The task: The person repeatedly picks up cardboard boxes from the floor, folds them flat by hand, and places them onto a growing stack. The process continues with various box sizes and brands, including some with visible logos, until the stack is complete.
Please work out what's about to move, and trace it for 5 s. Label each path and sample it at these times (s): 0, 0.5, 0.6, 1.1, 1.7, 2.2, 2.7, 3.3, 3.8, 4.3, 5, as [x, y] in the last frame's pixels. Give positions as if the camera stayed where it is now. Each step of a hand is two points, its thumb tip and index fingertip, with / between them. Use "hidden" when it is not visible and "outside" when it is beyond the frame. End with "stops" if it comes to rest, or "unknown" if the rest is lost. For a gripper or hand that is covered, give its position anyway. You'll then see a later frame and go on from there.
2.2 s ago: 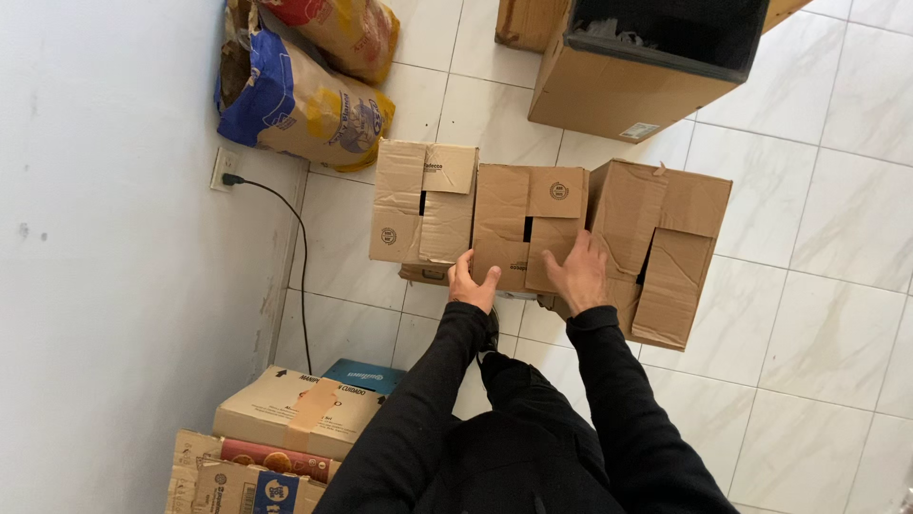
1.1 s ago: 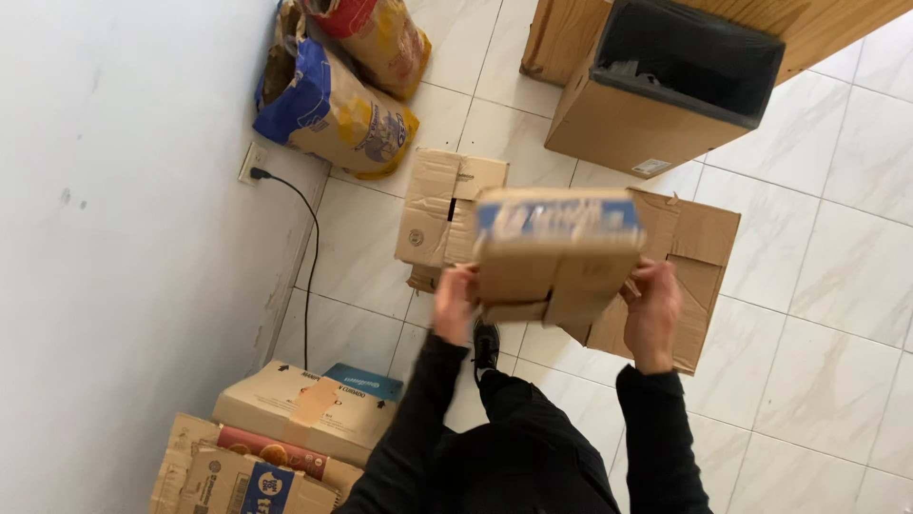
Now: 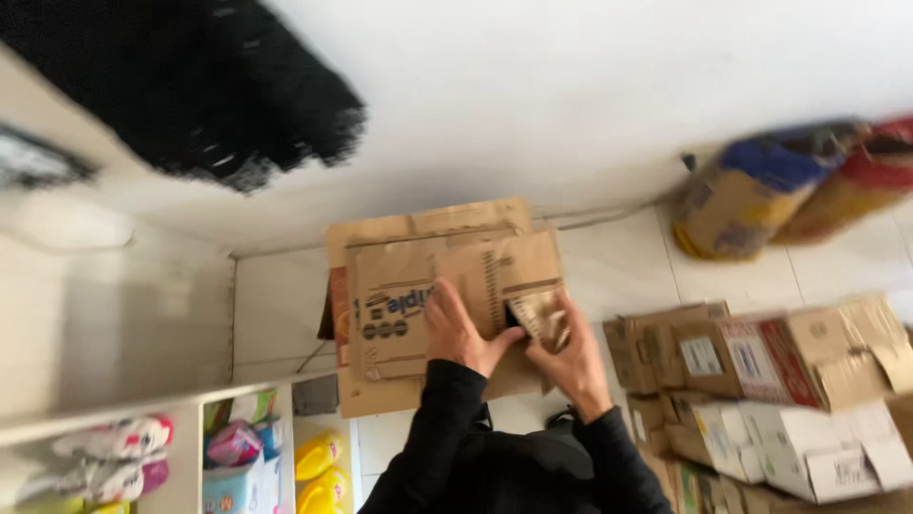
brown box with blue Triple logo: [502, 300] [478, 322] [501, 293] [503, 284] [483, 273] [492, 270] [462, 300] [398, 309] stops
brown box with red Triple logo: [842, 354] [842, 354] [842, 354] [842, 354] [842, 354] [842, 354] [842, 354] [842, 354] [842, 354] [812, 352] [736, 316]
left hand: [522, 329]/[453, 281] [414, 348]/[386, 297] [385, 348]/[384, 292] [502, 318]/[477, 310] [491, 322]/[438, 299] [471, 355]/[479, 332] [462, 365]/[459, 339] [637, 368]/[637, 304] [780, 371]/[784, 332] [766, 337]/[744, 304] [700, 344]/[660, 283]
right hand: [532, 341]/[559, 291] [554, 318]/[543, 277] [599, 293]/[563, 274] [532, 318]/[563, 257] [564, 319]/[567, 259] [542, 311]/[538, 309] [523, 345]/[518, 347] [675, 317]/[620, 300] [867, 416]/[851, 410] [848, 394]/[837, 413] [760, 378]/[783, 346]

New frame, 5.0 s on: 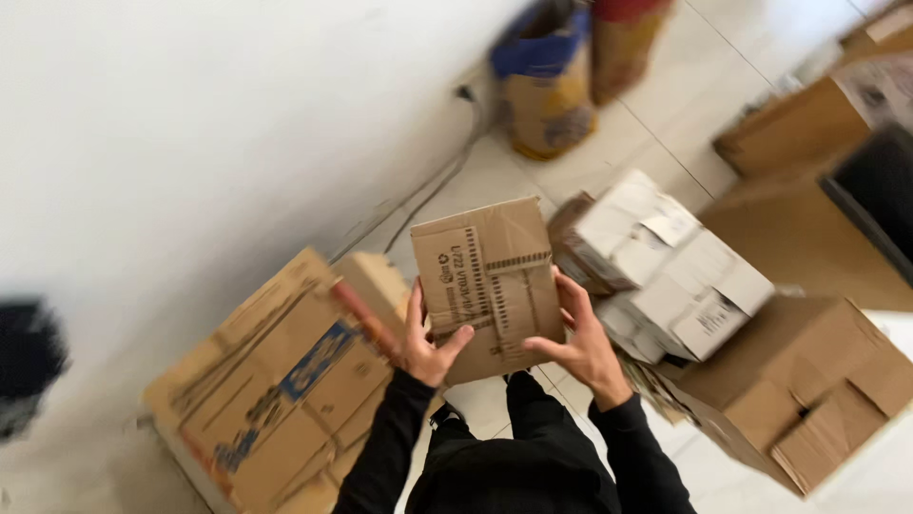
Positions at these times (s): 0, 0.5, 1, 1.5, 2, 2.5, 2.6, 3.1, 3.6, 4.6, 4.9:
brown box with red Triple logo: [488, 290] [278, 398] [265, 442] [294, 406] [296, 369] [300, 378] [319, 333] [311, 363] [318, 371] [275, 384] [275, 384]
left hand: [475, 333]/[425, 284] [304, 428]/[219, 435] outside [212, 483]/[219, 454] [284, 425]/[230, 439] [270, 471]/[221, 466] [279, 482]/[251, 456] [295, 473]/[287, 449] [365, 431]/[359, 404] [623, 333]/[615, 308] [638, 310]/[625, 284]
right hand: [533, 338]/[553, 282] [305, 459]/[318, 359] [338, 431]/[304, 380] [302, 383]/[319, 380] [318, 422]/[298, 342] [345, 407]/[302, 357] [356, 379]/[327, 345] [388, 336]/[371, 345] [398, 374]/[400, 371] [664, 334]/[671, 337] [678, 318]/[705, 328]

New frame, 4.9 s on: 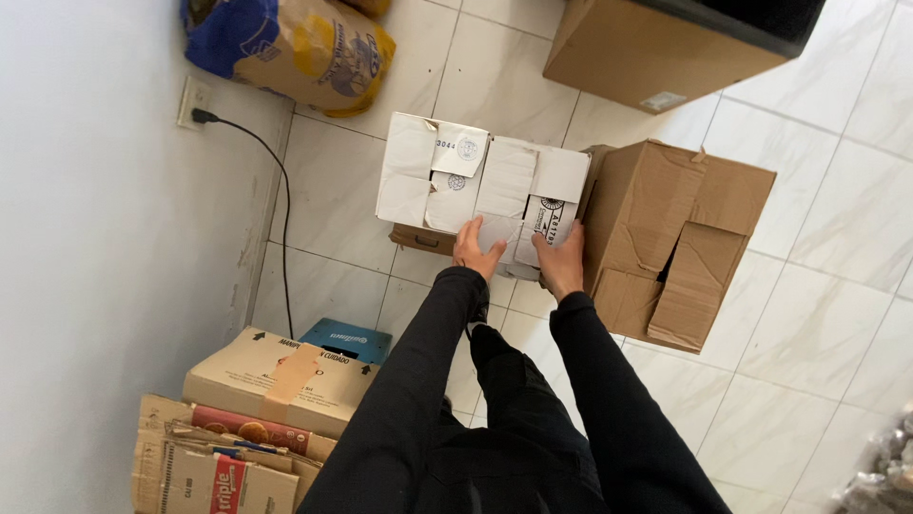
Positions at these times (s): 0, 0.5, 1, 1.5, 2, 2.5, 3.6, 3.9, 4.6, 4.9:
white box with green Guaymallen logo: [529, 203] [535, 206] [403, 383] outside outside outside outside outside [254, 471] [220, 500]
left hand: [502, 243]/[482, 220] [486, 235]/[464, 210] [293, 389]/[320, 345] outside outside outside outside outside outside outside
right hand: [533, 238]/[569, 225] [540, 242]/[592, 225] [502, 385]/[481, 337] outside/[234, 498] outside [179, 507]/[175, 481] outside [195, 486]/[182, 474] [335, 458]/[349, 456] [277, 479]/[279, 489]

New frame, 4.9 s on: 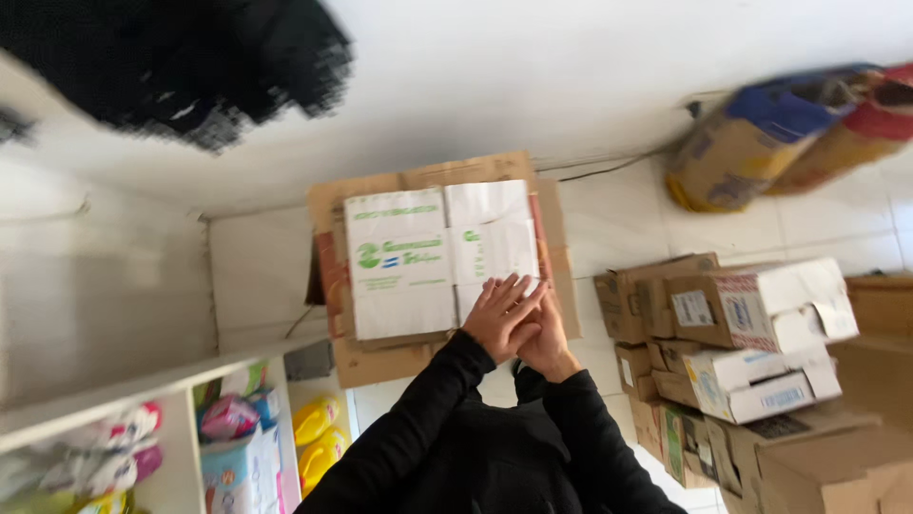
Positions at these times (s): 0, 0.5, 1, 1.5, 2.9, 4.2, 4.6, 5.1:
white and red Vimar chocolate box: [785, 304] [785, 304] [775, 304] [793, 317] [493, 282] [474, 262] [472, 260] [502, 233]
left hand: [535, 323]/[539, 292] [679, 312]/[700, 290] [739, 312]/[744, 280] [767, 265]/[746, 274] [450, 306]/[403, 271] [481, 290]/[387, 253] [464, 291]/[389, 258] [458, 328]/[467, 301]
right hand: [545, 293]/[512, 295] [750, 337]/[716, 314] [774, 355]/[765, 364] [812, 372]/[786, 363] [561, 287]/[551, 270] [490, 308]/[534, 236] [503, 310]/[515, 246] [567, 276]/[558, 256]

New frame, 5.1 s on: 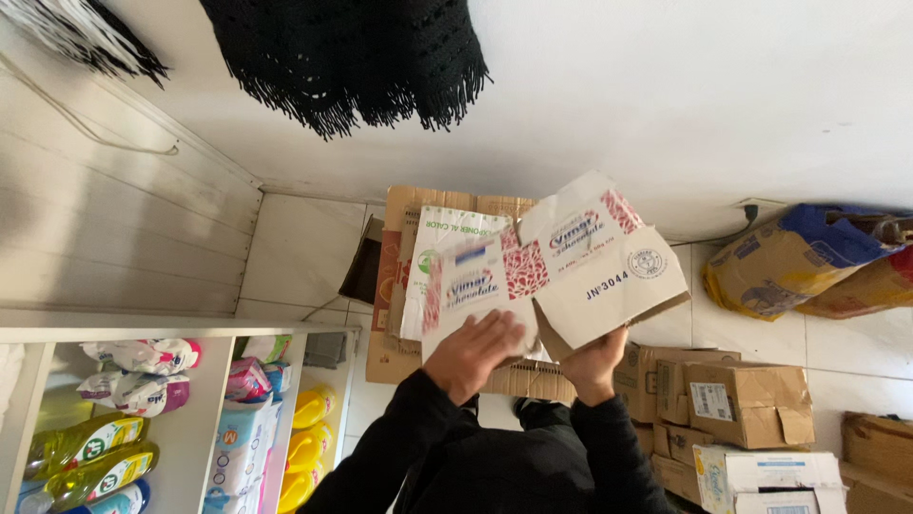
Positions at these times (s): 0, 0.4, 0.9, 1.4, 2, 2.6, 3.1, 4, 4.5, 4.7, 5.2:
white and red Vimar chocolate box: [549, 271] [500, 286] [485, 288] [442, 257] stops
white and yellow Escolar box: [770, 481] [770, 481] [770, 481] [770, 481] [770, 481] [765, 487] outside [596, 303] [526, 304] [517, 316] [589, 279]
left hand: [499, 345]/[514, 321] [476, 353]/[496, 346] [496, 359]/[505, 351] [688, 444]/[699, 418] [724, 482]/[720, 460] [740, 467]/[722, 436] [861, 425]/[851, 441] [608, 342]/[570, 277] [488, 326]/[461, 286] [469, 326]/[458, 301] [461, 326]/[507, 302]
right hand: [605, 328]/[598, 307] [579, 351]/[561, 348] [572, 372]/[571, 379] [716, 417]/[675, 390] [747, 495]/[729, 500] [759, 497]/outside outside [608, 349]/[638, 327] [580, 322]/[583, 300] [586, 322]/[583, 307] [652, 370]/[661, 360]

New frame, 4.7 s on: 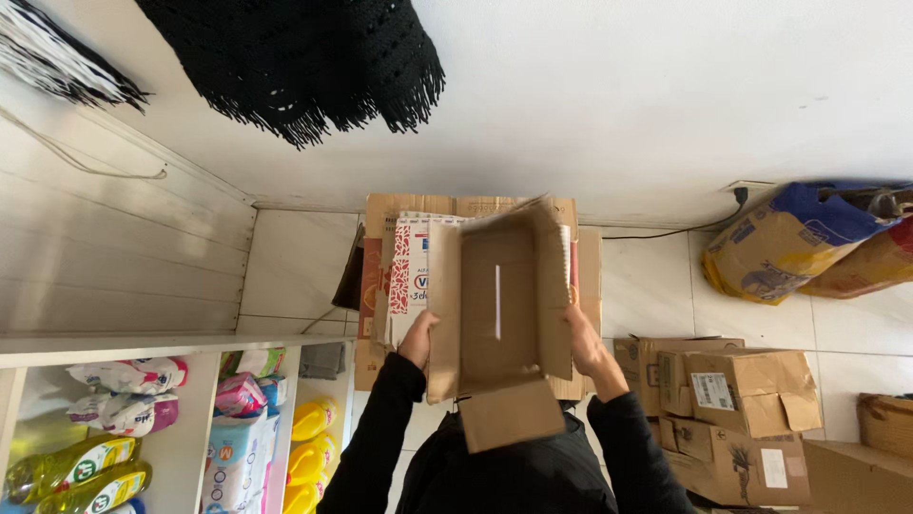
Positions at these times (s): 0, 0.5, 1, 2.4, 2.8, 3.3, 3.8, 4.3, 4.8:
white and yellow Escolar box: [499, 314] [564, 272] [552, 294] [550, 244] [494, 287] [484, 293] [465, 259] stops
left hand: [449, 327]/[439, 302] [414, 326]/[465, 299] [435, 282]/[471, 275] [491, 343]/[501, 318] [451, 341]/[472, 327] [534, 369]/[539, 342] [761, 479]/[767, 443] [776, 413]/[769, 405] [726, 374]/[710, 342]
right hand: [565, 315]/[564, 300] [641, 361]/[649, 351] [635, 324]/[607, 311] [609, 297]/[600, 291] [564, 347]/[554, 350] [616, 378]/[619, 378] [750, 436]/[715, 411] [801, 463]/[778, 449] [762, 431]/[741, 442]

